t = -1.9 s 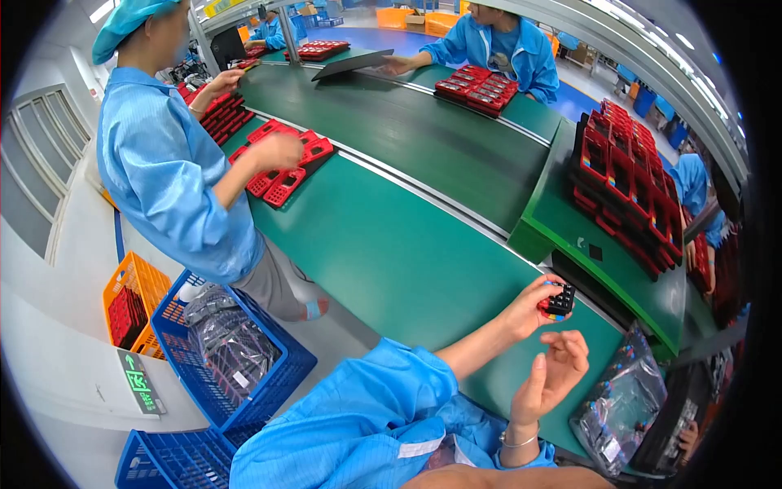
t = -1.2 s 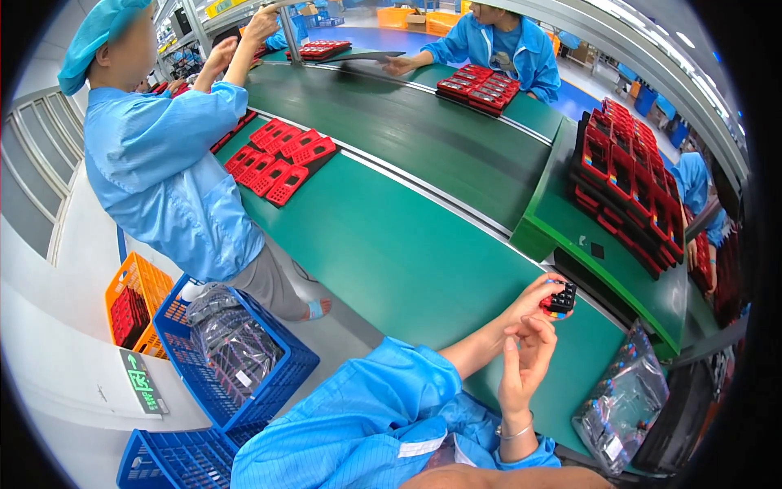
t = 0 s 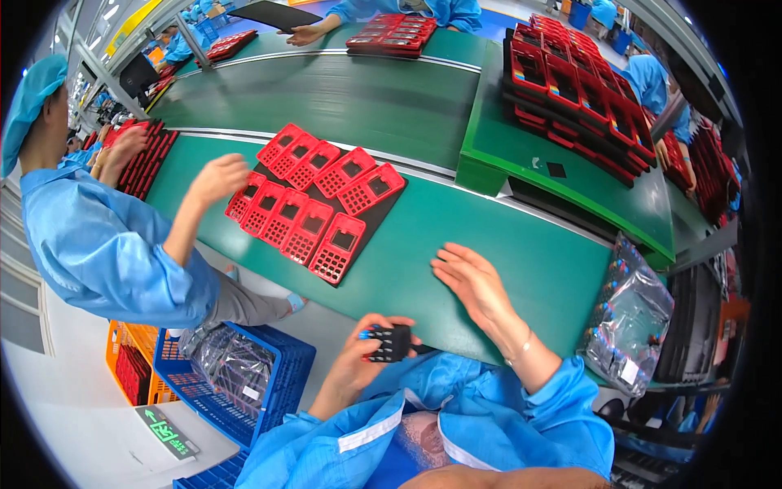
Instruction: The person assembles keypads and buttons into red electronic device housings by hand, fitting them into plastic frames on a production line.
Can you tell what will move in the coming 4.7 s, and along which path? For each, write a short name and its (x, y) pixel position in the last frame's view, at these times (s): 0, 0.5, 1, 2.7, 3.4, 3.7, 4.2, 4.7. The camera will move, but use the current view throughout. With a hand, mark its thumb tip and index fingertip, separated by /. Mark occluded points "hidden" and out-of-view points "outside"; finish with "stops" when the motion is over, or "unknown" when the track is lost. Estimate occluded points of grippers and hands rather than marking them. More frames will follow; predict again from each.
black tray of red housings: (315, 202) (312, 201) (330, 210) (498, 276) (490, 274) stops
stack of black keypads: (389, 342) (248, 306) (258, 305) (360, 288) (417, 287) (420, 310) (410, 327) (414, 327)
left hand: (377, 345)/(392, 328) (231, 311)/(235, 289) (238, 310)/(243, 288) (341, 280)/(355, 264) (405, 283)/(407, 270) (395, 294)/(415, 288) (397, 318)/(407, 312) (401, 319)/(411, 313)
right hand: (451, 259)/(445, 246) (378, 204)/(386, 210) (398, 219)/(407, 226) (483, 256)/(474, 227) (447, 288)/(441, 254) (426, 312)/(420, 291) (442, 252)/(442, 244) (440, 255)/(439, 241)

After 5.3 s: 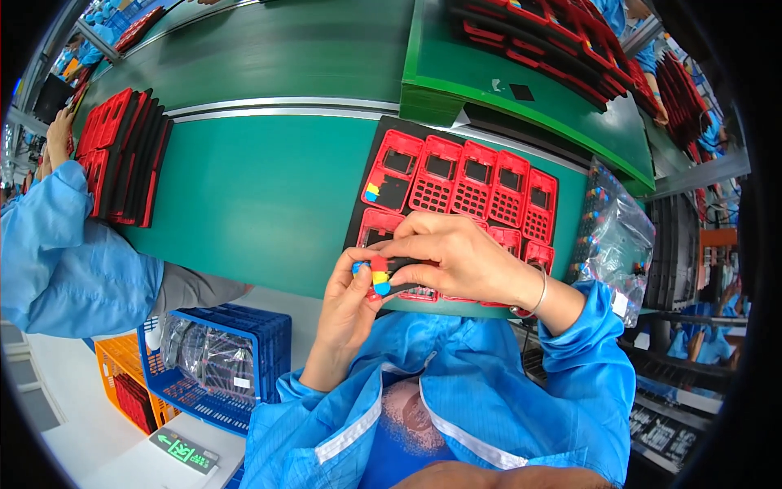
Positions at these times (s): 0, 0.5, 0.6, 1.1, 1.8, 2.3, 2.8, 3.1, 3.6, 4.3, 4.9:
stack of black keypads: (381, 276) (392, 288) (393, 290) (394, 290) (393, 292) (390, 292) (396, 288) (404, 283) (441, 304) stops
black keypad with colored buttons: hidden hidden hidden hidden hidden hidden hidden hidden hidden (486, 187) (472, 201)
left hand: (361, 263)/(370, 254) (375, 277)/(379, 272) (376, 278)/(380, 272) (376, 280)/(381, 273) (377, 280)/(382, 273) (372, 279)/(378, 273) (377, 273)/(384, 267) (363, 269)/(386, 262) (417, 285)/(431, 269) (431, 296)/(433, 281) (429, 297)/(431, 283)
right hand: (399, 286)/(384, 254) (437, 195)/(439, 183) (437, 190)/(442, 182) (439, 204)/(439, 197) (417, 202)/(409, 194) (409, 195)/(410, 188) (399, 188)/(404, 181) (402, 295)/(387, 263) (447, 300)/(439, 281) (491, 206)/(493, 191) (472, 230)/(475, 214)

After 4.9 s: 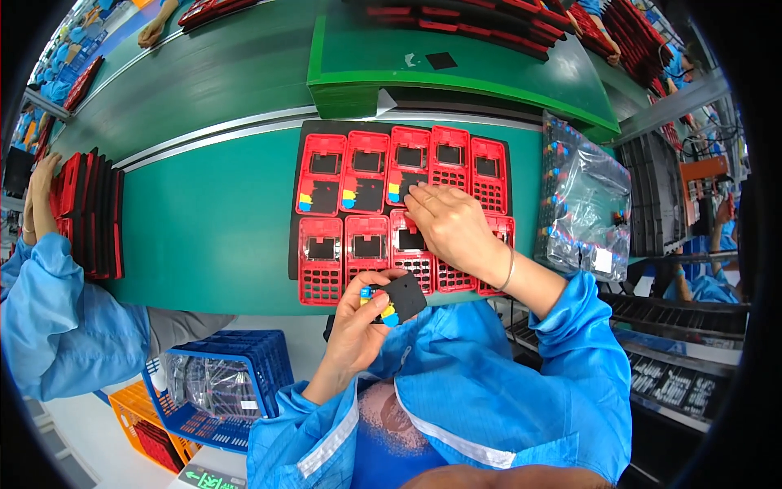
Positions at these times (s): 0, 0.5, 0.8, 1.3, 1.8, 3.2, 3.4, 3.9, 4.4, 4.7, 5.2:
stack of black keypads: (398, 300) (392, 297) (386, 296) (391, 296) (396, 296) (417, 304) (415, 310) (407, 291) (412, 294) (398, 295) (285, 314)
black keypad with colored buttons: hidden (404, 286) (463, 198) (448, 187) stops
black keypad with colored buttons: hidden hidden hidden hidden hidden (420, 280) (414, 285) (487, 195) stops
right hand: (415, 217)/(415, 200) (414, 279)/(403, 262) (464, 206)/(463, 192) (459, 178)/(458, 166) (453, 195)/(445, 184) (439, 302)/(437, 286) (439, 310)/(436, 295) (505, 219)/(496, 204) (499, 206)/(492, 190) (424, 278)/(418, 255) (326, 291)/(326, 279)

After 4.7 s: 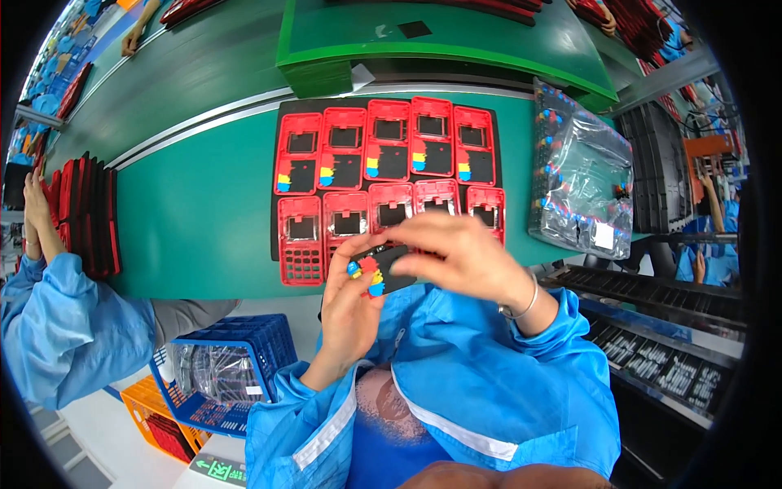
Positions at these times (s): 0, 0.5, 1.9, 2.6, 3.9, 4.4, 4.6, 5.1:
stack of black keypads: (381, 273) (273, 296) hidden hidden hidden hidden hidden hidden
black keypad with colored buttons: hidden hidden (308, 309) (337, 306) (400, 254) (424, 251) stops
left hand: (364, 269)/(364, 235) (270, 295)/(254, 278) (321, 309)/(320, 282) (358, 301)/(355, 289) (374, 277)/(367, 242) (348, 273)/(356, 242) (353, 273)/(357, 242) (383, 274)/(400, 245)
right hand: (407, 255)/(399, 230) (309, 271)/(309, 258) (368, 279)/(355, 264) (363, 289)/(346, 269) (415, 251)/(416, 231) (433, 240)/(434, 222) (557, 176)/(559, 163) (549, 146)/(560, 126)

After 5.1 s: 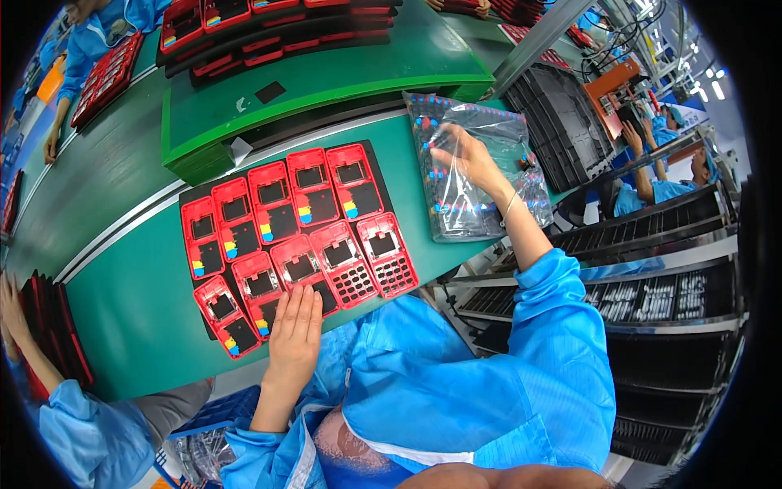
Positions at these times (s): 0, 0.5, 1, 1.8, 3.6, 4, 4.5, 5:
black keypad with colored buttons: hidden hidden (475, 158) (326, 306) (359, 284) stops
black keypad with colored buttons: hidden hidden (484, 152) (362, 285) hidden (400, 274) stops
left hand: (312, 324)/(316, 293) (316, 320)/(322, 285) (321, 318)/(321, 288) (317, 309)/(309, 295) (347, 313)/(335, 285) (352, 311)/(361, 277) (357, 307)/(362, 272) (387, 308)/(389, 271)
right hand: (432, 150)/(441, 126) (437, 137)/(438, 124) (485, 161)/(487, 142) (374, 283)/(355, 271) (368, 279)/(359, 268) (411, 258)/(402, 244) (406, 271)/(403, 263) (431, 257)/(417, 246)

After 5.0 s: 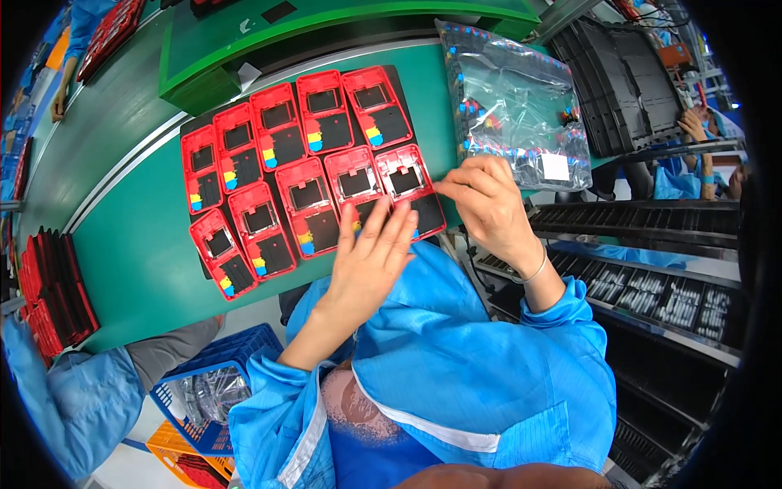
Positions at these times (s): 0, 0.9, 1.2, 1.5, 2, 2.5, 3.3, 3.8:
left hand: (402, 255)/(407, 213) (401, 256)/(415, 220) (397, 253)/(408, 218) (394, 176)/(391, 138) (391, 159)/(383, 117) (394, 157)/(385, 121) (397, 158)/(384, 115) (342, 170)/(333, 134)
right hand: (457, 203)/(441, 187) (447, 236)/(438, 215) (445, 236)/(432, 218) (427, 166)/(415, 145) (416, 142)/(403, 120) (418, 141)/(403, 117) (419, 136)/(410, 117) (415, 134)/(408, 123)

